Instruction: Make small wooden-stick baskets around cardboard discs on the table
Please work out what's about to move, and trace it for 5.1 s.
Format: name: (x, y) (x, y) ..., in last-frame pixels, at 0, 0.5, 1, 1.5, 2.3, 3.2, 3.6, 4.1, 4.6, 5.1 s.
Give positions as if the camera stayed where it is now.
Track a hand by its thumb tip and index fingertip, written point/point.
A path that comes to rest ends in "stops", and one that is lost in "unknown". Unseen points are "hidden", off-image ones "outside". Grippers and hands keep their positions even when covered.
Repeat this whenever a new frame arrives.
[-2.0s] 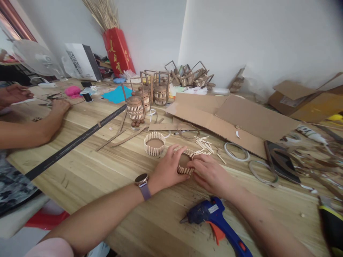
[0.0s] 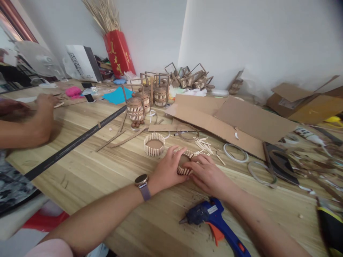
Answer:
left hand: (187, 177)/(187, 149) (187, 176)/(186, 150) (187, 177)/(187, 150) (188, 177)/(186, 149) (187, 177)/(187, 149) (186, 176)/(187, 150) (187, 182)/(185, 150) (191, 177)/(186, 149) (172, 162)/(177, 162) (181, 176)/(188, 176)
right hand: (192, 171)/(183, 169) (193, 172)/(183, 170) (192, 171)/(182, 168) (192, 171)/(179, 166) (195, 171)/(182, 163) (198, 173)/(182, 161) (201, 167)/(191, 160) (204, 167)/(199, 162) (202, 165)/(203, 170) (206, 169)/(208, 153)

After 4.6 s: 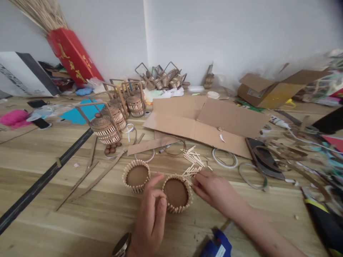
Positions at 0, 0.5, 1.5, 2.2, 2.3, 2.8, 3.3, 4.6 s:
round wooden-stick basket with cardboard base: (176, 193) (177, 193) (190, 214) (190, 222) stops
blue hot glue gun: (219, 248) (219, 248) (219, 248) (219, 248) (219, 248) (217, 247) hidden (250, 214)
bunch of short wooden sticks: (193, 160) (193, 160) (173, 169) (167, 176) (168, 175) (170, 173) (167, 163) hidden
coiled brown strip: (175, 147) (175, 147) (175, 147) (175, 147) (175, 147) (175, 147) (175, 147) (194, 134)
left hand: (161, 201)/(167, 200) (175, 210)/(183, 210) (194, 237)/(195, 235) (169, 192)/(175, 191) (167, 190)/(173, 188) (170, 187)/(175, 180) (186, 183)/(189, 173) (177, 168)/(166, 154)
right hand: (195, 183)/(197, 189) (199, 184)/(198, 164) (178, 165)/(179, 159) (189, 169)/(191, 165) (187, 169)/(189, 169) outside unknown

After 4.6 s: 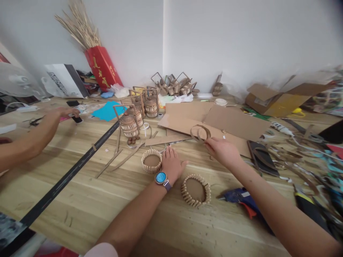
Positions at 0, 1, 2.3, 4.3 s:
round wooden-stick basket with cardboard base: (196, 191) (195, 168) (189, 157) (189, 157)
blue hot glue gun: (243, 197) (243, 197) (244, 198) (268, 190)
bunch of short wooden sticks: hidden (164, 164) (165, 157) (164, 164)
coiled brown strip: (200, 133) (227, 136) (226, 143) (226, 143)
left hand: (185, 161)/(175, 150) (193, 175)/(189, 175) (174, 189)/(173, 171) (163, 205)/(176, 213)
right hand: (205, 144)/(205, 146) (226, 150)/(229, 144) (261, 220)/(259, 216) outside

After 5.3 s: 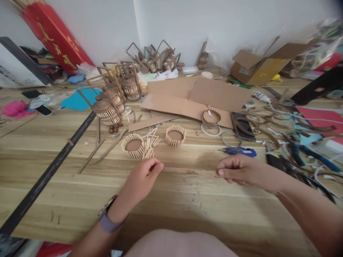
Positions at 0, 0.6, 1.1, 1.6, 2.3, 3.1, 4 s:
light brown flat strip: (189, 171) (196, 171) outside hidden hidden hidden hidden
dark brown flat strip: (243, 126) (243, 126) (243, 126) (243, 126) (189, 182) (200, 183) (201, 183)
thin grey tape ring: (231, 139) (231, 139) (231, 139) (231, 139) (231, 139) (231, 139) (233, 131)
left hand: (162, 163)/(158, 174) (160, 167)/(158, 176) (168, 178)/(165, 188) (167, 184)/(166, 193) (166, 185)/(171, 188) (168, 191)/(174, 191) (167, 192)/(174, 193)
right hand: (213, 175)/(225, 181) (228, 170)/(238, 178) outside/(324, 117) (239, 129)/(239, 123) (208, 179)/(213, 188) (217, 166)/(218, 171) (233, 127)/(237, 135)

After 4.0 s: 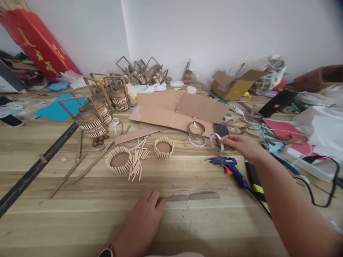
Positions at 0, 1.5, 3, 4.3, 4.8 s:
thin grey tape ring: (217, 142) outside hidden hidden hidden
white tape roll: (197, 140) (197, 140) (195, 165) (197, 139) (197, 139)
thin roll of white double-sided tape: (130, 143) (130, 143) (130, 143) (137, 138) (156, 155)
left hand: (156, 210)/(164, 210) (159, 207)/(161, 201) (162, 209)/(164, 209) stops
right hand: (216, 139)/(220, 146) outside (199, 174)/(198, 177) (142, 139)/(137, 138) unknown

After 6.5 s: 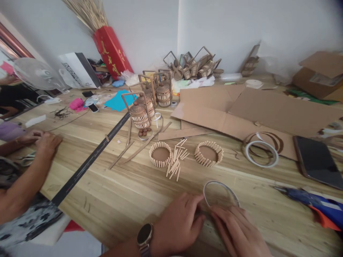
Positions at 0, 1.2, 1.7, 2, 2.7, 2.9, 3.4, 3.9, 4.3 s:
dark brown flat strip: hidden (236, 227) (260, 237) (258, 233) (257, 235) (257, 234) (267, 238) (228, 223) (228, 224)
thin roll of white double-sided tape: (221, 198) outside (220, 237) (217, 234) (216, 234) (216, 234) (217, 234) outside outside
left hand: (202, 218)/(205, 200) (200, 235)/(197, 226) (193, 238)/(194, 229) (191, 242)/(195, 228) (190, 243)/(193, 229) (185, 237)/(192, 225) (188, 234)/(192, 215) (189, 231)/(191, 217) (189, 233)/(195, 219)
right hand: (219, 221)/(209, 212) (234, 229)/(237, 239) (201, 208)/(203, 217) (198, 205)/(197, 212) (197, 204)/(196, 210) (197, 204)/(196, 210) (201, 201)/(204, 217) (235, 223)/(246, 240) (236, 224)/(245, 237)

